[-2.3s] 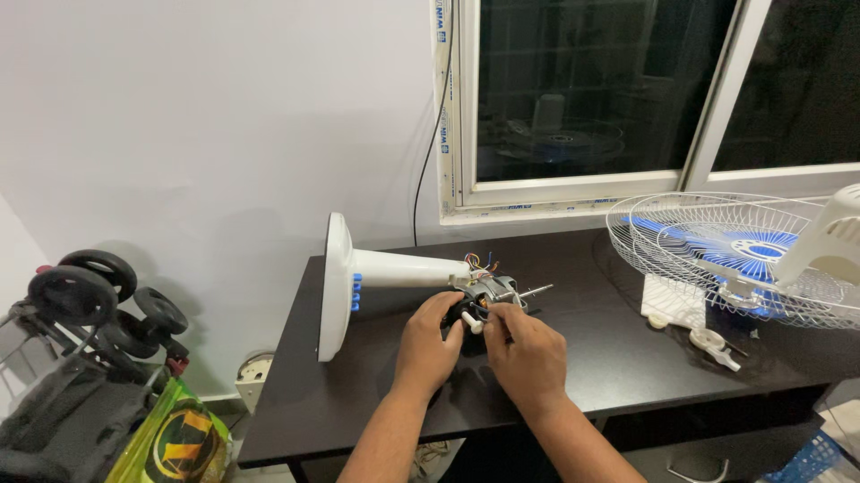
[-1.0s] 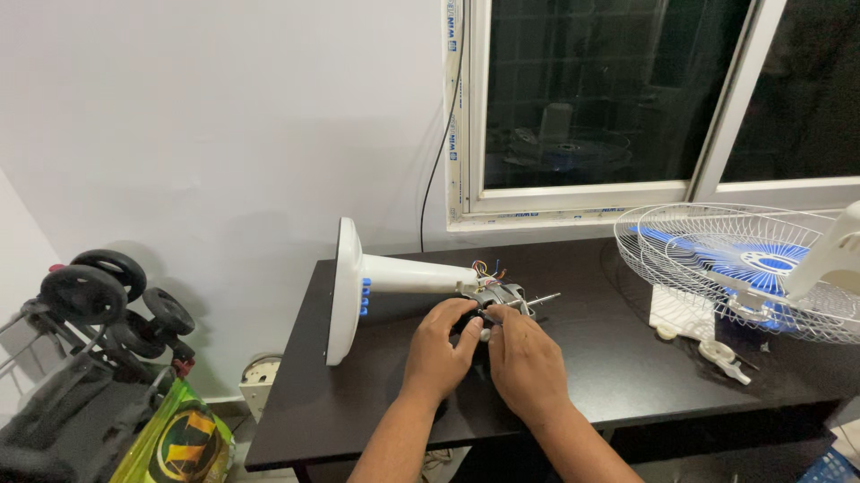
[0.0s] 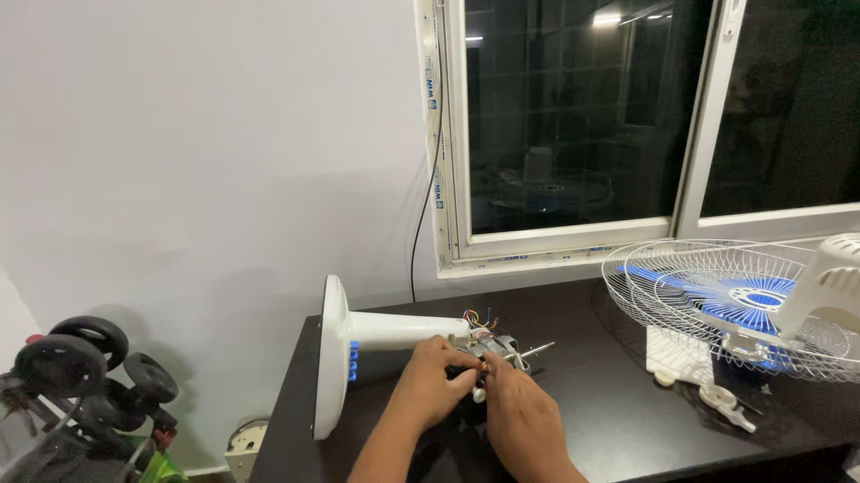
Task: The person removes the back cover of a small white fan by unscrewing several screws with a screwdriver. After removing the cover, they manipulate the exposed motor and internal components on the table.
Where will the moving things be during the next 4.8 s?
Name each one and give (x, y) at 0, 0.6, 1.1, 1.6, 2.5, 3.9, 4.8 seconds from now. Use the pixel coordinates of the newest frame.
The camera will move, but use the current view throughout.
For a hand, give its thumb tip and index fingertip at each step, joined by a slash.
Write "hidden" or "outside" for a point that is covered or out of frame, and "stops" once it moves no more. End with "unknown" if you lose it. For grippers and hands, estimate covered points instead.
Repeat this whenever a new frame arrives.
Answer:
left hand: (473, 377)/(478, 367) (475, 369)/(477, 366) (474, 369)/(475, 366) (459, 372)/(463, 345) (456, 387)/(458, 350) (465, 394)/(459, 358) (463, 391)/(465, 361)
right hand: (490, 380)/(489, 358) (490, 381)/(492, 367) (492, 374)/(499, 357) (483, 382)/(486, 373) (481, 397)/(474, 379) (493, 383)/(498, 385) (490, 385)/(498, 390)

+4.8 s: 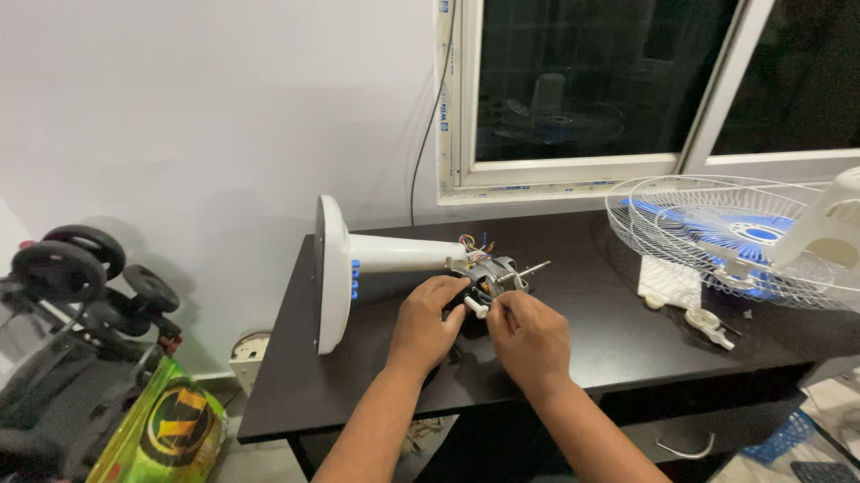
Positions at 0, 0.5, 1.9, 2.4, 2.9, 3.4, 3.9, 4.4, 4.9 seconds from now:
right hand: (492, 301)/(499, 306) (503, 302)/(492, 307) (497, 314)/(503, 298) (499, 311)/(504, 299) (507, 301)/(502, 307) (511, 300)/(507, 301) (505, 299)/(503, 293) (508, 308)/(510, 302) (506, 308)/(509, 301)

